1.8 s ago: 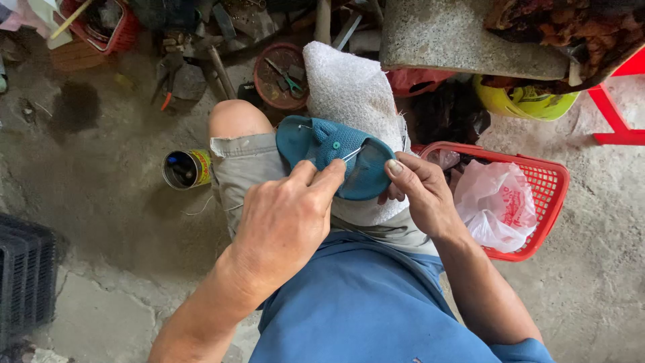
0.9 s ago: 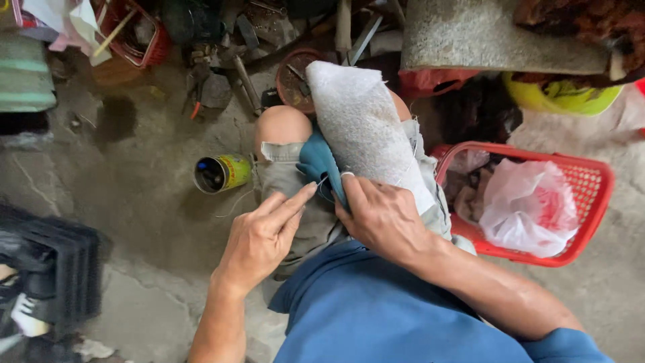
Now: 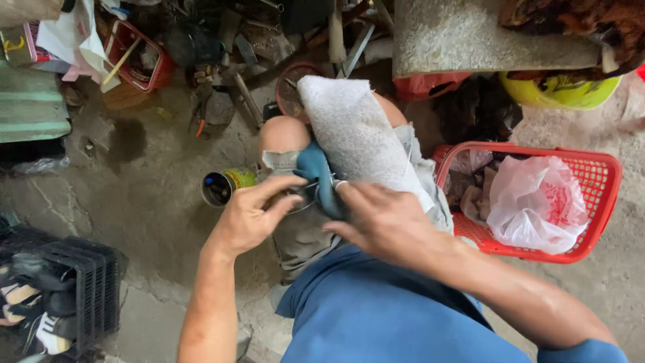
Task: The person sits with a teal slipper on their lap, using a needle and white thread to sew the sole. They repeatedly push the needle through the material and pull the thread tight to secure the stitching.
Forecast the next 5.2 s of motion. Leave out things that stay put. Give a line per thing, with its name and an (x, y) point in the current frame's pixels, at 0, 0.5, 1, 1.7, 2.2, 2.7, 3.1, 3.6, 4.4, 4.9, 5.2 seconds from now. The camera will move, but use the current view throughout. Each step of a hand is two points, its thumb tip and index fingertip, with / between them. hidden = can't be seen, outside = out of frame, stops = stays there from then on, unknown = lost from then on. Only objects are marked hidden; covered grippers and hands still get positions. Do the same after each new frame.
sewing awl needle: (307, 184) (306, 186) (316, 186) (257, 229) (267, 228) (290, 231) (330, 213) (323, 205) (170, 291) (233, 269) (311, 242)
white thread: (336, 183) (305, 209) (334, 177) (288, 209) (282, 208) (292, 211) (298, 202) (290, 201) (247, 241) (302, 202) (231, 234)
left hand: (297, 200)/(307, 181) (298, 197)/(303, 186) (307, 194)/(309, 188) (269, 232)/(246, 250) (289, 214)/(286, 220) (300, 211)/(291, 240) (330, 207)/(317, 203) (316, 195)/(315, 195) (183, 285)/(194, 295) (287, 221)/(278, 229) (324, 227)/(331, 220)
right hand: (330, 223)/(339, 189) (352, 187)/(350, 183) (355, 182)/(340, 165) (355, 190)/(342, 175) (407, 232)/(398, 242) (343, 228)/(322, 178) (351, 225)/(330, 176) (352, 223)/(331, 174) (388, 197)/(366, 187) (439, 165)/(421, 149) (363, 186)/(344, 168)

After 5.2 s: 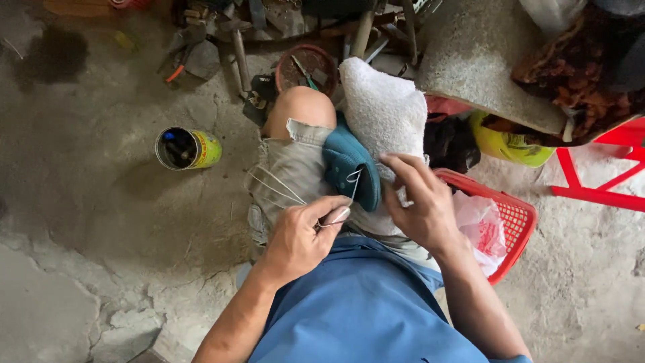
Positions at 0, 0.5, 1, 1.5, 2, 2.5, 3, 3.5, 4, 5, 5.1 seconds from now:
teal slipper: (352, 166) (352, 166) (358, 164) (376, 165) (372, 160) (374, 159) (374, 161) (365, 155) (348, 166) stops
sewing awl needle: (328, 224) (338, 220) (362, 226) (237, 179) (384, 183) (403, 161) (395, 163) (384, 161) (335, 168) (336, 172) (327, 175)
white thread: (287, 192) (274, 184) (289, 186) (302, 180) (386, 166) (386, 166) (386, 166) (470, 156) (491, 162) (441, 161) (427, 162)
left hand: (346, 211)/(353, 205) (354, 209)/(367, 191) (373, 210)/(390, 190) (236, 198)/(242, 173) (364, 211)/(375, 185) (380, 189)/(398, 171) (365, 190)/(393, 172) (358, 178)/(386, 166) (329, 174)/(332, 169) (350, 184)/(327, 174) (343, 189)/(302, 176)
right hand: (385, 181)/(379, 158) (439, 186)/(426, 189) (384, 210)/(394, 187) (421, 186)/(422, 196) (417, 169)/(420, 187) (417, 171)/(411, 184) (394, 188)/(402, 186) (382, 187)/(391, 180) (411, 177)/(411, 171) (378, 185)/(376, 159) (385, 180)/(383, 157)

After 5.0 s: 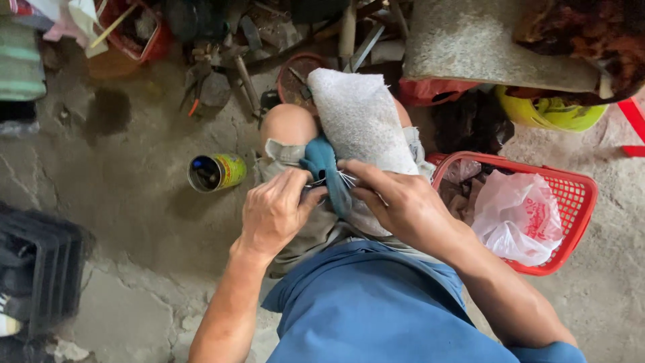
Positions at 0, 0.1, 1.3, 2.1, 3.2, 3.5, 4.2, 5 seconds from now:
teal slipper: (326, 171) (325, 175) (322, 179) (328, 175) (346, 169) (345, 171) (342, 175) (346, 170)
sewing awl needle: (316, 183) (310, 186) (208, 231) (323, 253) (298, 262) (157, 263) (337, 230) (361, 230)
white thread: (345, 178) (334, 181) (290, 194) (309, 220) (326, 217) (266, 212) (334, 179) (267, 220)
left hand: (331, 193)/(310, 185) (325, 198)/(289, 190) (220, 252)/(198, 230) (343, 241)/(338, 250) (323, 273)/(320, 273) (167, 254)/(171, 259) (336, 214)/(340, 203) (365, 210)/(378, 186)
right hand: (354, 191)/(345, 166) (359, 185)/(350, 163) (323, 229)/(332, 191) (350, 217)/(347, 183) (376, 198)/(377, 184) (376, 202)/(378, 181) (411, 177)/(413, 177) (382, 210)/(386, 181)

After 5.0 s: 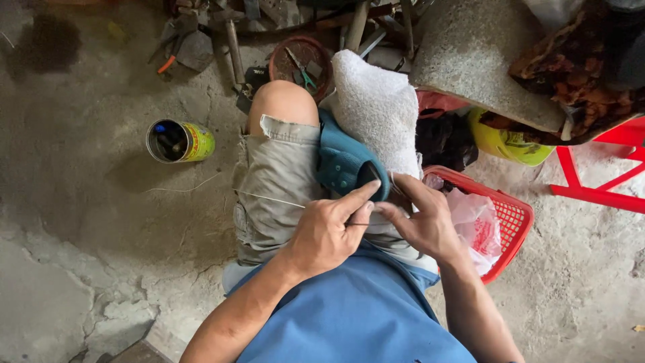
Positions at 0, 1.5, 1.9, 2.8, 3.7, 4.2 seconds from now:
sewing awl needle: (361, 224) (387, 155) (387, 155) (333, 159) (340, 162) (334, 160)
white thread: (272, 200) (268, 195) (268, 195) (328, 191) (364, 160) (361, 163)
left hand: (369, 204)/(384, 182) (362, 182)/(381, 166) (358, 183)/(381, 166) (323, 165)/(336, 156) (347, 170)/(332, 163) (345, 172)/(322, 161)
right hand: (377, 207)/(385, 180) (407, 164)/(398, 174) (397, 170)/(400, 176) (368, 183)/(376, 173) (372, 168)/(369, 149) (371, 179)/(369, 141)

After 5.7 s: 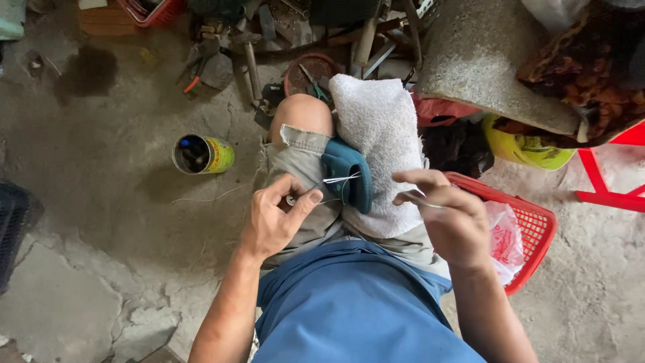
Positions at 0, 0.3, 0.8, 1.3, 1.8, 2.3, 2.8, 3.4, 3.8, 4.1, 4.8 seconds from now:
teal slipper: (348, 173) (347, 171) (353, 168) (355, 166) (359, 169) (354, 171) (355, 171) (359, 170) (368, 169) (373, 168) (374, 167)
sewing awl needle: (293, 201) (303, 229) (348, 194) (363, 189) (235, 254) (294, 241) (357, 226) (368, 226) (381, 180) (390, 174) (396, 163)
white thread: (341, 179) (344, 186) (346, 175) (353, 167) (312, 201) (339, 179) (420, 162) (287, 201) stops
left hand: (322, 194)/(304, 205) (331, 229)/(328, 235) (342, 186)/(332, 183) (356, 178)/(354, 177) (259, 257)/(263, 252) (191, 210)/(185, 199) (362, 213)/(379, 198) (372, 205)/(393, 188) (360, 210)/(376, 183) (361, 206)/(378, 184) (373, 189)/(392, 171)
right hand: (428, 212)/(418, 218) (360, 212)/(375, 162) (369, 203)/(379, 164) (371, 203)/(381, 167) (381, 203)/(387, 169) (375, 205)/(384, 166) (467, 156)/(464, 162) (382, 211)/(394, 175) (399, 197)/(401, 190) (417, 175)/(416, 174) (417, 173)/(410, 175)

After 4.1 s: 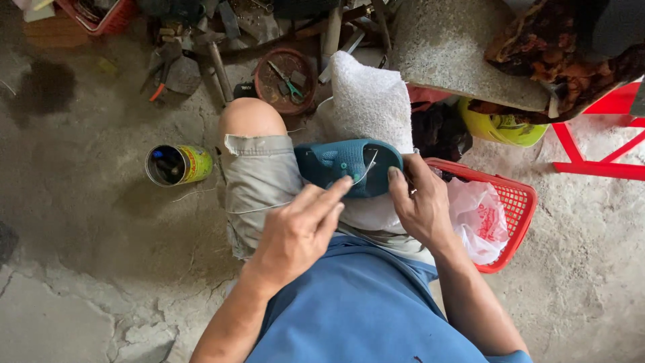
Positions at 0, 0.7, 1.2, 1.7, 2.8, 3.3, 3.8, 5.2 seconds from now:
teal slipper: (349, 166) (350, 165) (347, 165) (338, 167) (329, 179) (320, 181) (324, 183) (344, 174)
sewing awl needle: (365, 172) (370, 160) (366, 158) (346, 154) hidden (309, 173) (271, 203) (330, 176)
white thread: (260, 210) (260, 210) (260, 210) (357, 149) (353, 161) (342, 167) (314, 185) (341, 167)
left hand: (339, 208)/(353, 184) (350, 189)/(367, 169) (342, 179)/(367, 161) (330, 172)/(346, 152) (331, 172)/(319, 179) (328, 189)/(296, 178) (307, 199)/(283, 205) (336, 165)/(322, 171)
right hand: (394, 168)/(393, 167) (394, 166)/(388, 168) (375, 177)/(379, 168) (349, 180)/(358, 162) (363, 170)/(361, 155) (363, 183)/(359, 155) (401, 196)/(383, 196) (364, 192)/(373, 183)

